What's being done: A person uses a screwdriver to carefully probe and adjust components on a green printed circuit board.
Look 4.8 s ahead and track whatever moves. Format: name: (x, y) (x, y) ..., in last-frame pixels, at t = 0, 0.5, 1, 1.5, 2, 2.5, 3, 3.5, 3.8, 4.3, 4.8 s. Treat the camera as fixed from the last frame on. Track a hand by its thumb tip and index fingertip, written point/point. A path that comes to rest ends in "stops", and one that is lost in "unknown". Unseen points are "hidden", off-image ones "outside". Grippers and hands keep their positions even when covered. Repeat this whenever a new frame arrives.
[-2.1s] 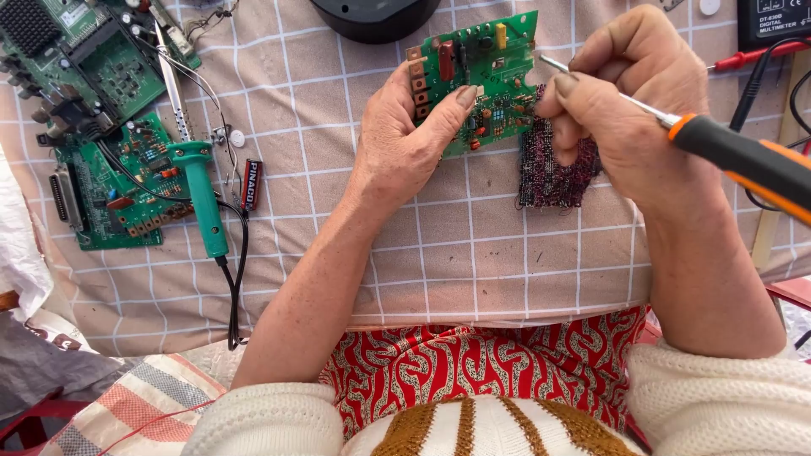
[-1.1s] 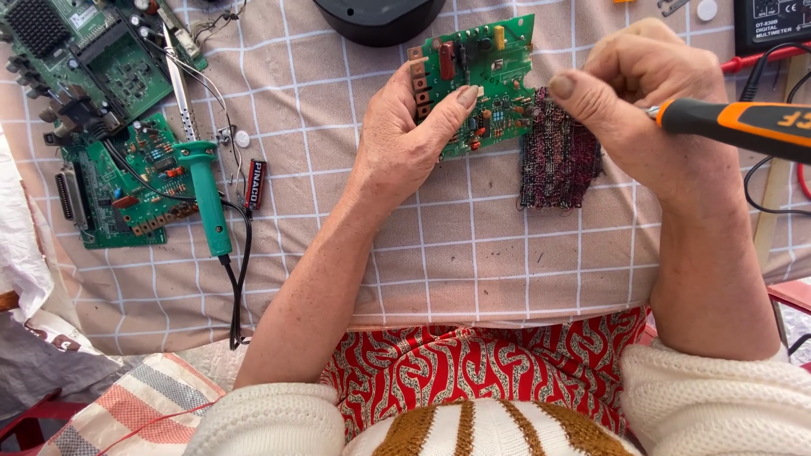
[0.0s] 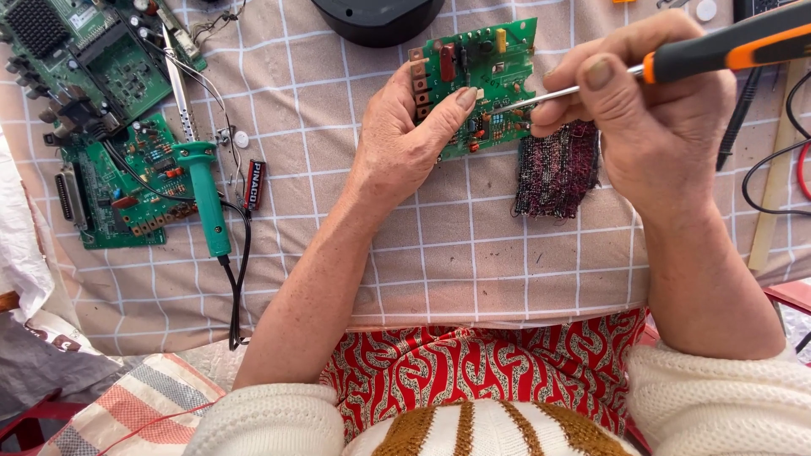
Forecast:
orange and black screwdriver: (672, 62) (666, 59) (655, 62) (665, 51) (687, 47) (668, 67) (652, 102) (654, 96) (654, 96) (650, 110) (655, 102)
right hand: (587, 63)/(597, 67) (575, 58)/(583, 66) (560, 65)/(580, 69) (573, 55)/(593, 61) (594, 41)/(606, 56) (577, 63)/(592, 73) (558, 93)/(578, 94) (562, 87)/(577, 93) (560, 87)/(578, 92) (551, 97)/(570, 101) (549, 93)/(569, 97)

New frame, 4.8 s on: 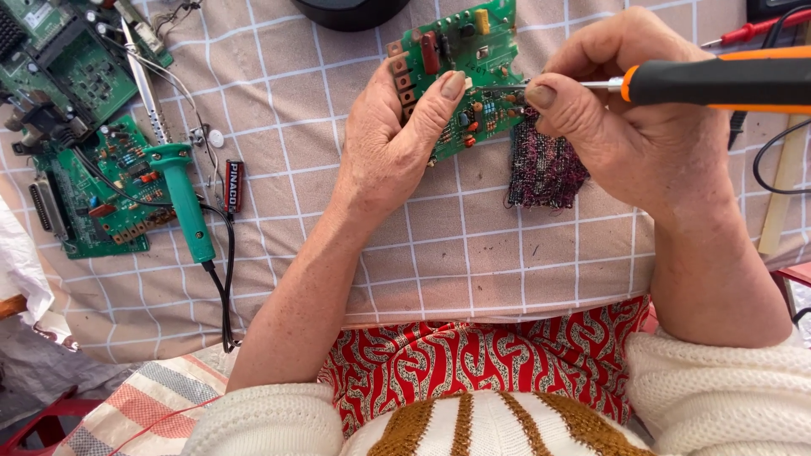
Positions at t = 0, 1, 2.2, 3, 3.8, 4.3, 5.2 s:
green printed circuit board: (460, 73) (470, 77) (468, 77) (468, 76) (469, 77) (466, 77) (349, 98)
orange and black screwdriver: (654, 84) (702, 72) (688, 57) (670, 75) (680, 82) (678, 11) (308, 127)
left hand: (451, 80)/(450, 48) (460, 94)/(454, 55) (459, 95)/(451, 58) (461, 92)/(455, 58) (458, 94)/(453, 58) (459, 91)/(453, 54) (331, 99)/(342, 93)
right hand: (535, 78)/(558, 81) (529, 70)/(545, 71) (530, 71)/(543, 76) (521, 88)/(537, 86) (518, 85)/(531, 80) (557, 60)/(560, 108) (365, 160)/(413, 145)

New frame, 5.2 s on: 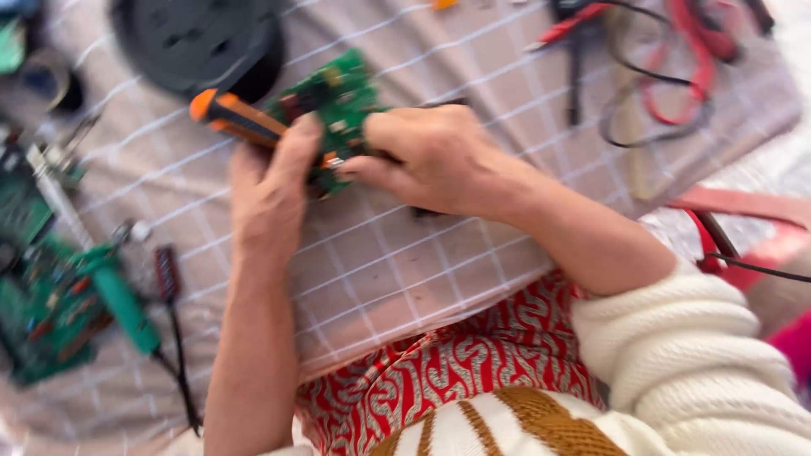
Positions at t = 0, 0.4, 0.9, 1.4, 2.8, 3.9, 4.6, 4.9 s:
green printed circuit board: (329, 117) (228, 167) (277, 123) (429, 81) (423, 78) (424, 81) stops
orange and black screwdriver: (294, 143) (216, 216) (252, 152) (447, 67) (611, 41) (584, 60) (578, 68) (575, 70)
left hand: (313, 118)/(323, 113) (203, 179)/(200, 175) (252, 136)/(251, 120) (423, 100)/(412, 61) (402, 82)/(408, 53) (394, 73)/(411, 45) (390, 74)/(408, 55) (391, 73)/(408, 54)
right hand: (346, 170)/(388, 155) (232, 188)/(281, 178) (304, 188)/(299, 146) (450, 105)/(457, 89) (527, 32)/(551, 44) (498, 56)/(524, 64) (491, 68)/(511, 69) (487, 69)/(504, 71)

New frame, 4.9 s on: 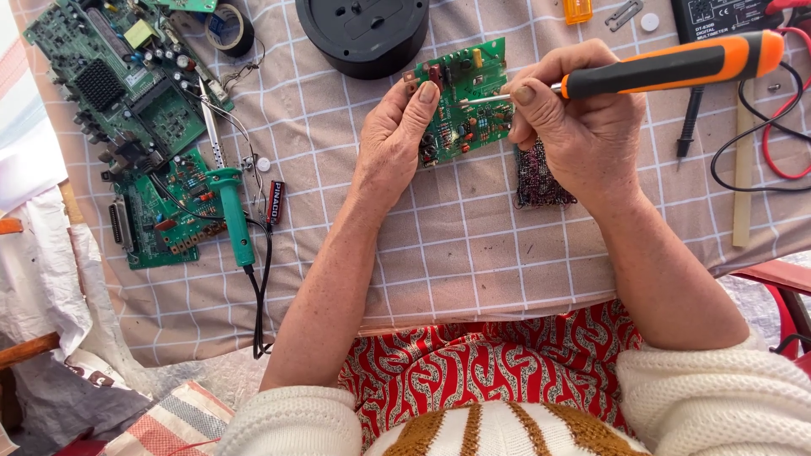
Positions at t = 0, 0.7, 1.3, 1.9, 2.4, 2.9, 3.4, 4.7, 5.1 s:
orange and black screwdriver: (590, 82) (580, 83) (578, 83) (578, 81) (570, 92) (595, 81) (593, 76) (587, 76) (586, 78)
right hand: (516, 82)/(530, 85) (510, 87)/(527, 93) (509, 88)/(530, 98) (509, 88)/(528, 95) (503, 101)/(526, 106) (523, 85)/(544, 92) (524, 78)/(545, 89) (518, 80)/(541, 91) (518, 80)/(541, 91)

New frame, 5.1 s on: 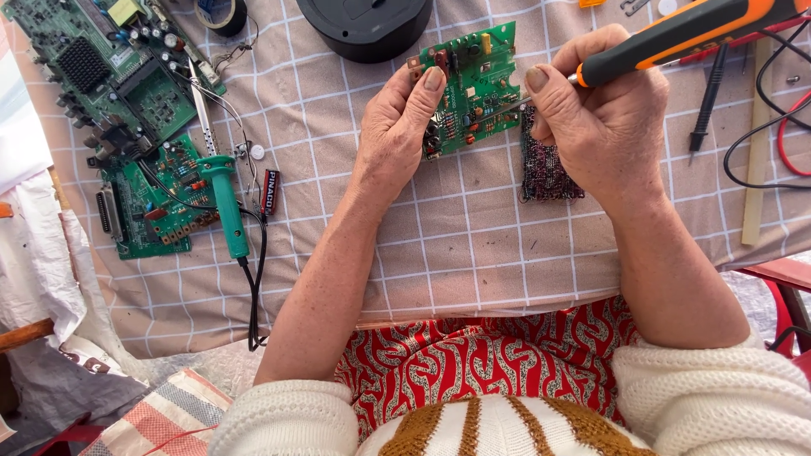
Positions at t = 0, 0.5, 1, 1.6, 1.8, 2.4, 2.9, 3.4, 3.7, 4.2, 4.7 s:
orange and black screwdriver: (604, 67) (606, 68) (604, 72) (602, 78) (594, 88) (591, 100) (590, 102) (589, 102) (588, 101) (580, 116) (578, 121)
left hand: (435, 76)/(454, 55) (439, 77)/(458, 62) (438, 78)/(458, 63) (440, 80)/(458, 64) (442, 78)/(460, 66) (441, 81)/(458, 63) (443, 80)/(458, 62) (455, 87)/(459, 63) (455, 88)/(458, 68) (466, 94)/(461, 68) (472, 99)/(464, 70)
right hand: (530, 68)/(556, 80) (532, 69)/(557, 82) (532, 71)/(556, 84) (531, 74)/(557, 88) (525, 86)/(550, 95) (522, 96)/(546, 103) (520, 98)/(540, 108) (514, 100)/(536, 110) (513, 104)/(533, 109) (500, 120)/(520, 116) (498, 122)/(518, 116)

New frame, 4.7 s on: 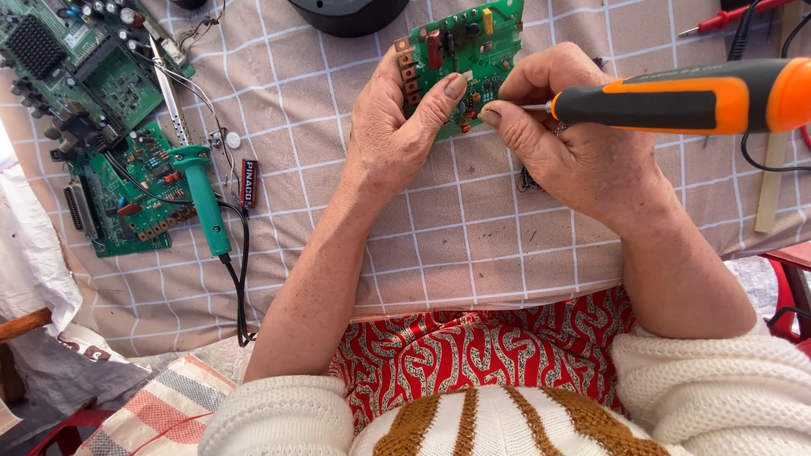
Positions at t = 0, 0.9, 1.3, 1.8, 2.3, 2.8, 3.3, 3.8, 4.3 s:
orange and black screwdriver: (583, 105) (583, 100) (589, 105) (590, 105) (581, 109) (574, 117) (574, 118) (561, 165) (558, 172)
right hand: (492, 107)/(515, 100) (494, 103)/(514, 100) (495, 103)/(515, 103) (493, 103)/(515, 103) (491, 108)/(513, 108) (487, 111)/(511, 107) (487, 112)/(511, 109) (475, 132)/(489, 123) (472, 141)/(487, 124)

